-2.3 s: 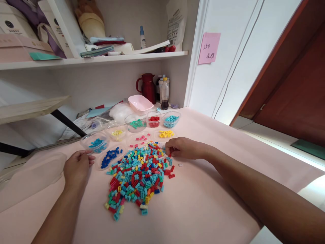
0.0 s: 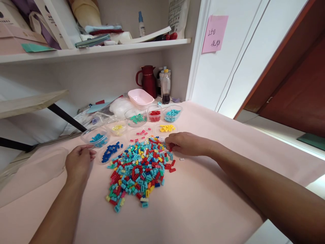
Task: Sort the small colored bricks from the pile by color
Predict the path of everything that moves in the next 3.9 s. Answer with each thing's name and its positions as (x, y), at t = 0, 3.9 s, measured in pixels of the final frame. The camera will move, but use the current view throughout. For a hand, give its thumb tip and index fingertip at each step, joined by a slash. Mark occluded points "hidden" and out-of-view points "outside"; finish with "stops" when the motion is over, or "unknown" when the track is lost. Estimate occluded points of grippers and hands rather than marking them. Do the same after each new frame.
right hand: (177, 149)/(174, 152) (171, 148)/(165, 151)

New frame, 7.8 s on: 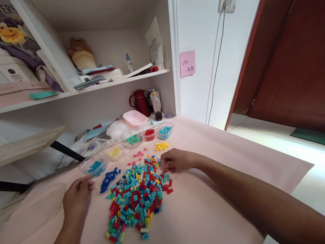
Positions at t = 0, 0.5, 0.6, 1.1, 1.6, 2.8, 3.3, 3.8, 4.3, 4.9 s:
small red brick: hidden hidden hidden (157, 162) (156, 162) (156, 169) (156, 171) hidden hidden hidden
right hand: (169, 168)/(166, 171) (169, 173)/(161, 172) (169, 173)/(162, 174) (159, 167)/(160, 163) (158, 167)/(159, 164) (160, 174)/(158, 173) (161, 174)/(158, 174) stops

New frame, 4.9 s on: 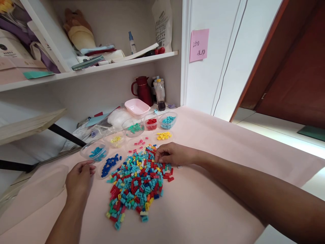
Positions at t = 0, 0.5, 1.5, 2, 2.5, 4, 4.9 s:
left hand: (90, 168)/(93, 162) (90, 168)/(93, 162) (89, 167)/(93, 162) (90, 167)/(94, 162) (89, 171)/(94, 166) (72, 207)/(78, 188) (69, 204)/(76, 190)
right hand: (162, 162)/(158, 163) (162, 162)/(158, 165) (164, 162)/(158, 165) (164, 162)/(158, 165) (170, 160)/(164, 160) (208, 176)/(194, 158) unknown

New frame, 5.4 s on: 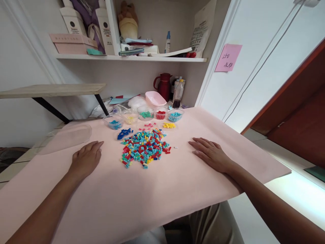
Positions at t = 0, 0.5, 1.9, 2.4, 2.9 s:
left hand: (98, 150)/(101, 143) (98, 150)/(102, 144) (100, 146)/(103, 142) (102, 144)/(104, 141) (103, 143)/(105, 140)
right hand: (196, 153)/(189, 143) (196, 153)/(189, 143) (193, 150)/(187, 145) (182, 108)/(179, 110) (171, 134)/(167, 134)

